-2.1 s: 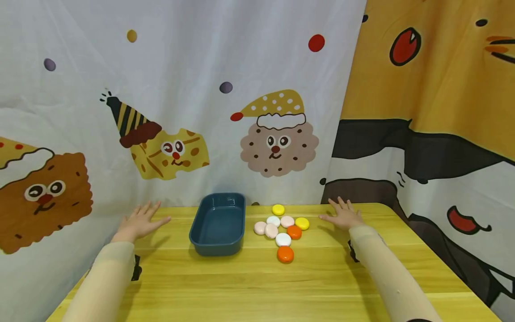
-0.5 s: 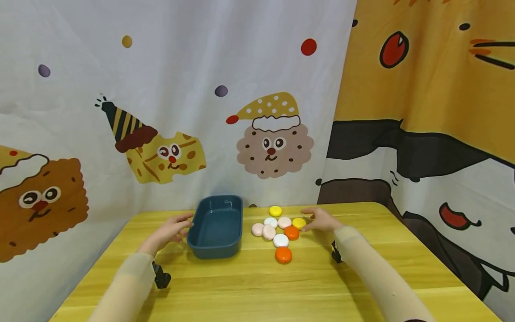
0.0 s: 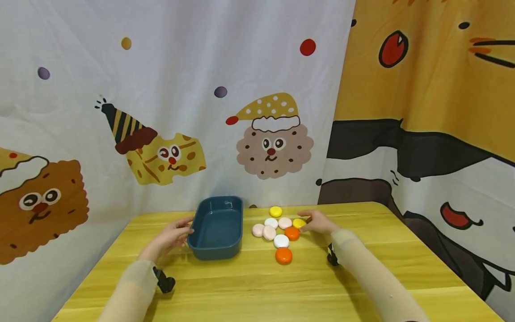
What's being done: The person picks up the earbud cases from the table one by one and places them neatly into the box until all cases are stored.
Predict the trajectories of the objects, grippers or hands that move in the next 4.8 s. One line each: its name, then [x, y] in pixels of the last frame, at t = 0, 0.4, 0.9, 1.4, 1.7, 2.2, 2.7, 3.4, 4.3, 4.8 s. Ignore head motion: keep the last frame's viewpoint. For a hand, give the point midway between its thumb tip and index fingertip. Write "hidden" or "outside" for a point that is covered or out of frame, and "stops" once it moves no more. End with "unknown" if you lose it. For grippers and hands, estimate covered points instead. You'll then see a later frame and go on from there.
round yellow earbud case: [299, 224] [299, 224] [298, 224] [299, 224] [300, 221] [301, 217] [298, 211] [286, 207] [259, 204] [250, 203]
right hand: [300, 223] [300, 224] [299, 226] [299, 225] [301, 223] [302, 218] [299, 213] [286, 208] [258, 206] [249, 204]

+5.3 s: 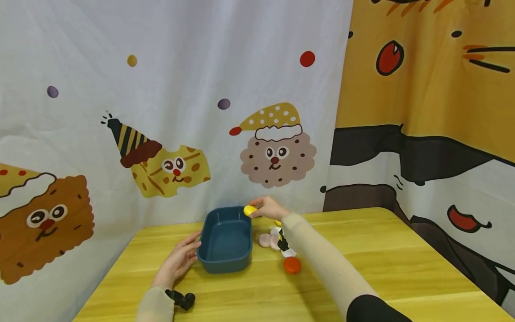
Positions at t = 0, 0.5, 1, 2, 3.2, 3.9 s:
round yellow earbud case: [250, 210] [243, 208] [235, 209] [224, 210] [219, 218] [220, 225]
right hand: [250, 211] [243, 209] [235, 209] [224, 211] [220, 219] [221, 222]

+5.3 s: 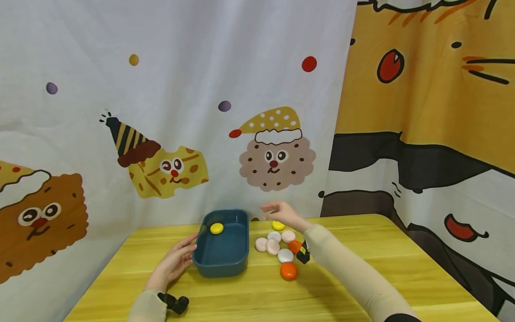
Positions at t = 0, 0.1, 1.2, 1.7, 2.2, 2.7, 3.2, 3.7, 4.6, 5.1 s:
round orange earbud case: [295, 247] [295, 247] [295, 247] [296, 247] [297, 248] [297, 245] [295, 238] [294, 233] [292, 225] [291, 218]
right hand: [262, 214] [271, 219] [293, 244] [292, 248] [295, 250] [295, 247] [293, 240] [293, 235] [290, 227] [289, 220]

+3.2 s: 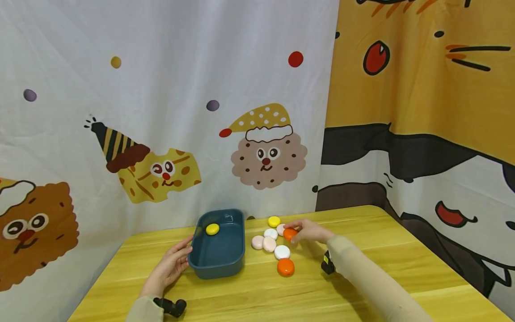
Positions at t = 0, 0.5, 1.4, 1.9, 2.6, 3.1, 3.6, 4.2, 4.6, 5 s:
round orange earbud case: [291, 234] [289, 229] [287, 221] [285, 215] [276, 215] [273, 215] [268, 217] [266, 218] [263, 215] [255, 215]
right hand: [289, 236] [288, 231] [285, 224] [283, 217] [275, 217] [270, 216] [266, 218] [264, 219] [262, 217] [253, 216]

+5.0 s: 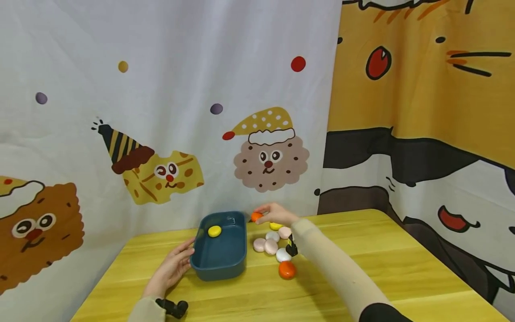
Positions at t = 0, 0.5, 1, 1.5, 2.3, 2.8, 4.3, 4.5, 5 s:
round orange earbud case: [257, 217] [248, 217] [239, 217] [232, 217] [223, 218] [219, 217] [213, 218] [212, 218] [211, 221]
right hand: [255, 218] [246, 218] [238, 218] [230, 218] [221, 219] [217, 218] [211, 219] [210, 219] [210, 223]

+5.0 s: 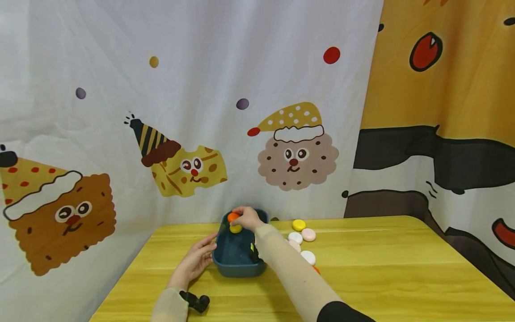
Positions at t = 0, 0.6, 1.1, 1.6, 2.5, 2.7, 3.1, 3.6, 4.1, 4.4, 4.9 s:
round orange earbud case: [233, 218] [232, 225] [233, 237] stops
round orange earbud case: [317, 270] [317, 270] [317, 270] [317, 270] [317, 270] [317, 270] [317, 270] [317, 270] [314, 274] [313, 276] [312, 280]
right hand: [232, 220] [231, 228] [231, 229] [231, 218] [274, 226] [284, 236] [299, 255] [308, 265] [309, 271] [310, 273] [311, 281]

